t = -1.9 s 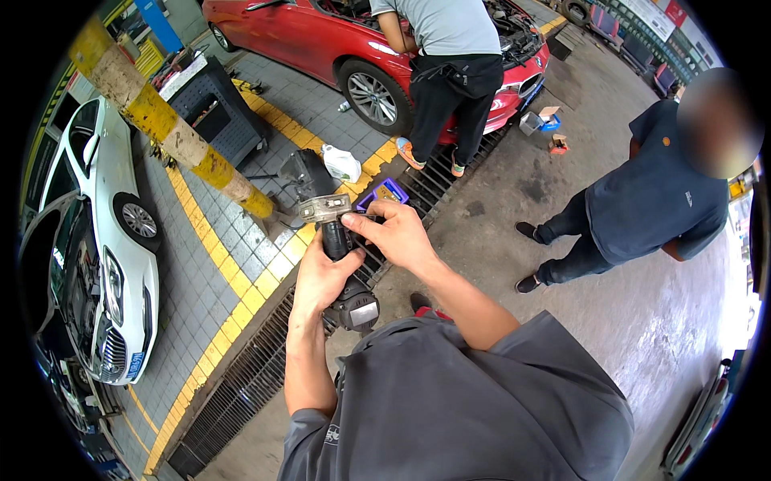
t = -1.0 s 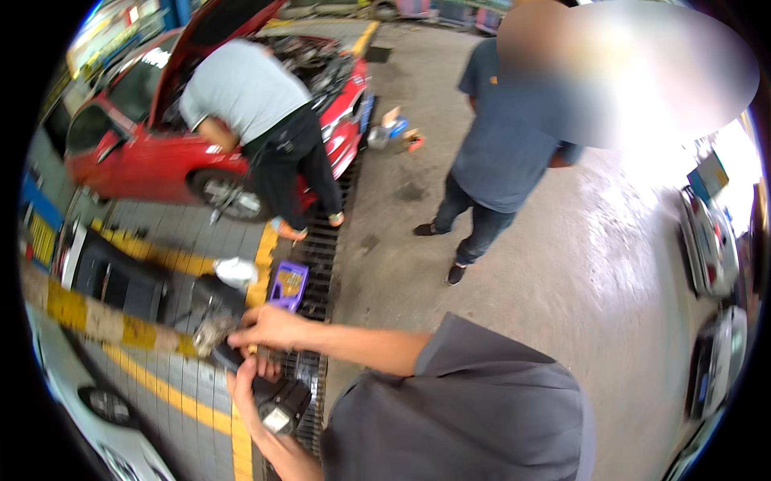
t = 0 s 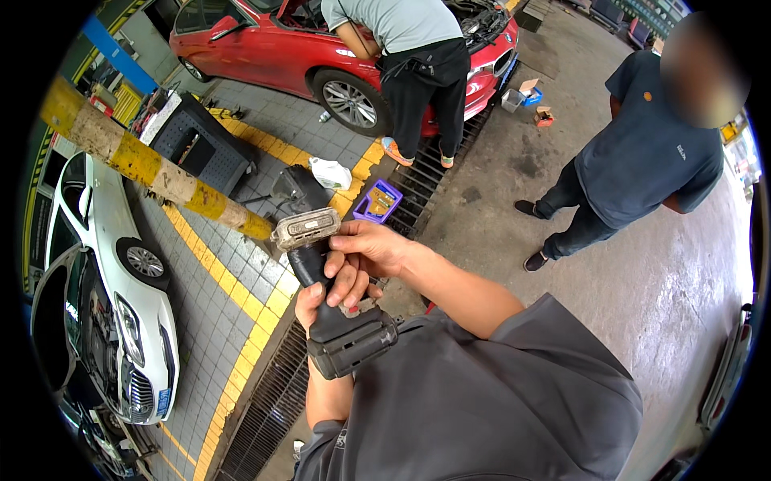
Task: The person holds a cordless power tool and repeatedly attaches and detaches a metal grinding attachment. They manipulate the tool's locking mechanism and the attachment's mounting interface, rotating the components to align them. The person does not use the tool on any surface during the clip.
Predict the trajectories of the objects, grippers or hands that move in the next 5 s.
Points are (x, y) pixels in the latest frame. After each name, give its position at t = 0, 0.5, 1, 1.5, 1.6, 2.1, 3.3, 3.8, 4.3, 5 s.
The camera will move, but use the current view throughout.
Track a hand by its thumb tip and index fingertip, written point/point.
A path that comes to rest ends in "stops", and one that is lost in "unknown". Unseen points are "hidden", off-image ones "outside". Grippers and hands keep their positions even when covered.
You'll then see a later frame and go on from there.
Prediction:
cordless impact wrench: (325, 292) (338, 284) (347, 291) (338, 276) (335, 278) (324, 278) (313, 293) (305, 300) (298, 305) (315, 316)
roll of black electrical tape: hidden hidden (313, 261) (302, 271) (304, 273) (346, 250) hidden hidden hidden (303, 281)
left hand: (311, 287)/(329, 274) (318, 283)/(341, 252) (359, 284)/(367, 266) (356, 267)/(344, 262) (353, 268)/(336, 257) (332, 268)/(301, 263) (326, 270)/(327, 266) (301, 282)/(315, 276) (271, 299)/(298, 291) (307, 313)/(346, 282)
right hand: (333, 237)/(321, 244) (321, 254)/(318, 251) (344, 246)/(330, 234) (314, 290)/(304, 264) (310, 289)/(308, 269) (322, 259)/(342, 252) (306, 245)/(323, 249) (301, 252)/(308, 254) (307, 254)/(296, 256) (315, 258)/(305, 266)

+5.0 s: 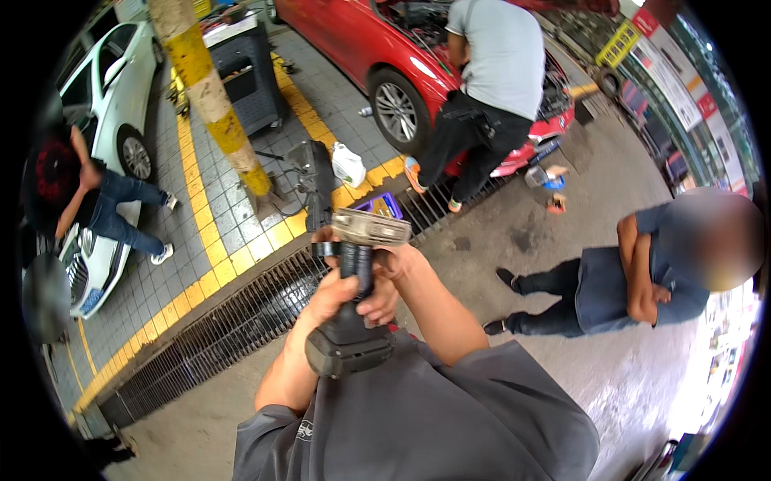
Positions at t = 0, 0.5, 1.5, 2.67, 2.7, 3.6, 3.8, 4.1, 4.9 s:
cordless impact wrench: (353, 289) (361, 260) (353, 240) (377, 283) (377, 283) (377, 228) (375, 230) (369, 228) (359, 216)
roll of black electrical tape: (325, 250) (328, 232) (402, 240) hidden hidden (436, 243) (427, 237) (422, 236) hidden
left hand: (350, 282)/(395, 269) (392, 259)/(374, 226) (370, 242)/(338, 216) (396, 293)/(393, 259) (398, 295)/(395, 262) (357, 274)/(333, 225) (361, 286)/(319, 231) (349, 286)/(309, 232) (282, 249)/(311, 221)
right hand: (350, 234)/(333, 237) (394, 192)/(387, 185) (378, 239)/(396, 243) (406, 273)/(379, 204) (406, 275)/(379, 215) (429, 210)/(425, 186) (427, 214)/(413, 205) (420, 210)/(405, 206) (405, 217)/(425, 163)

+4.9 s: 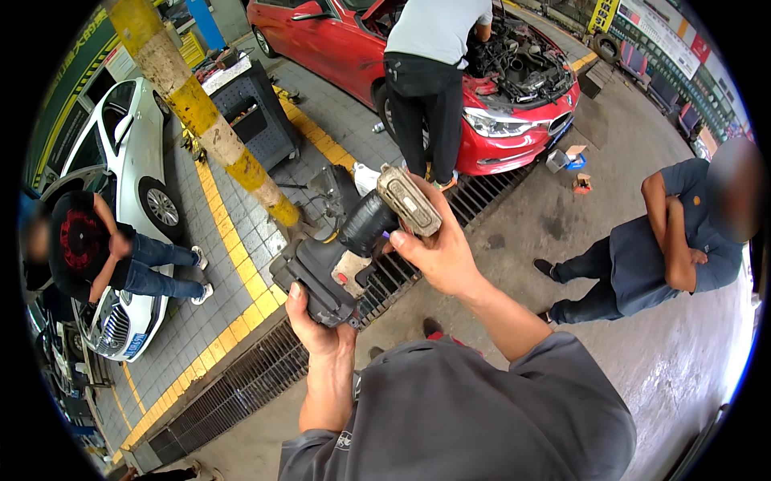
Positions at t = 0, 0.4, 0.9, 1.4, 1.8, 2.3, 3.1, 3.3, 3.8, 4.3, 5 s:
cordless impact wrench: (352, 243) (357, 249) (376, 271) (382, 304) (359, 281) (358, 269) (342, 257) (347, 253) (368, 271) (393, 315) (350, 264)
roll of black electrical tape: hidden hidden hidden (403, 255) (399, 252) (400, 257) hidden hidden hidden (401, 279) (393, 254)
left hand: (289, 284)/(315, 254) (287, 281)/(329, 257) (296, 292)/(344, 263) (350, 349)/(331, 287) (351, 340)/(300, 285) (365, 330)/(317, 303) (296, 332)/(295, 272) (280, 316)/(298, 264) (295, 293)/(342, 263) (366, 357)/(346, 295) (360, 325)/(302, 292)
right hand: (391, 237)/(405, 180) (393, 247)/(394, 193) (422, 249)/(384, 233) (416, 279)/(405, 270) (426, 294)/(416, 266) (396, 228)/(385, 244) (380, 237)/(361, 230) (379, 245)/(370, 225) (397, 274)/(373, 220) (420, 298)/(413, 298) (397, 280)/(404, 256)

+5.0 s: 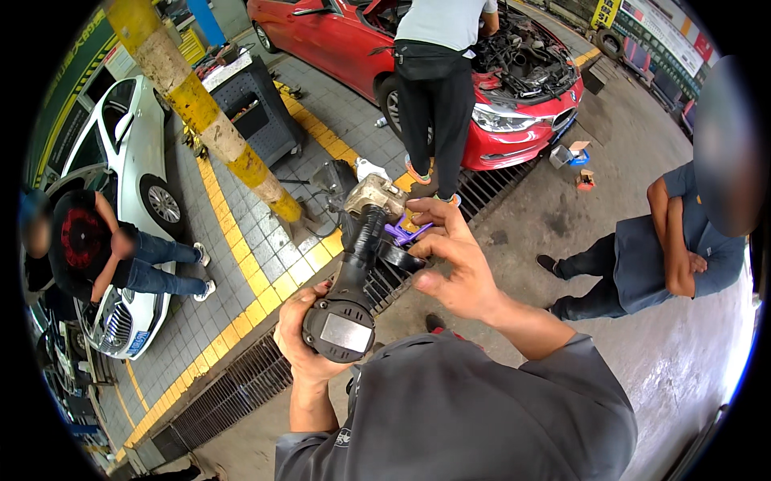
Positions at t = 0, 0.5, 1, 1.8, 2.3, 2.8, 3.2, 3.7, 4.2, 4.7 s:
cordless impact wrench: (357, 267) (349, 258) (355, 251) (403, 239) (389, 243) (389, 246) (407, 257) (414, 240) (386, 237) (387, 241)
roll of black electrical tape: (401, 257) hidden hidden hidden hidden hidden hidden hidden (415, 246) hidden
left hand: (367, 328)/(308, 296) (366, 331)/(285, 287) (292, 313)/(315, 260) (314, 298)/(361, 256) (393, 300)/(337, 272) (351, 315)/(328, 261) (328, 296)/(367, 267) (337, 296)/(373, 243) (393, 294)/(321, 250) (325, 304)/(342, 250)
right hand: (405, 284)/(412, 259) (385, 239)/(377, 265) (382, 249)/(368, 241) (423, 222)/(410, 197) (413, 228)/(400, 215) (416, 251)/(399, 217) (430, 276)/(408, 222) (436, 232)/(419, 193) (415, 230)/(402, 199) (413, 256)/(396, 205)

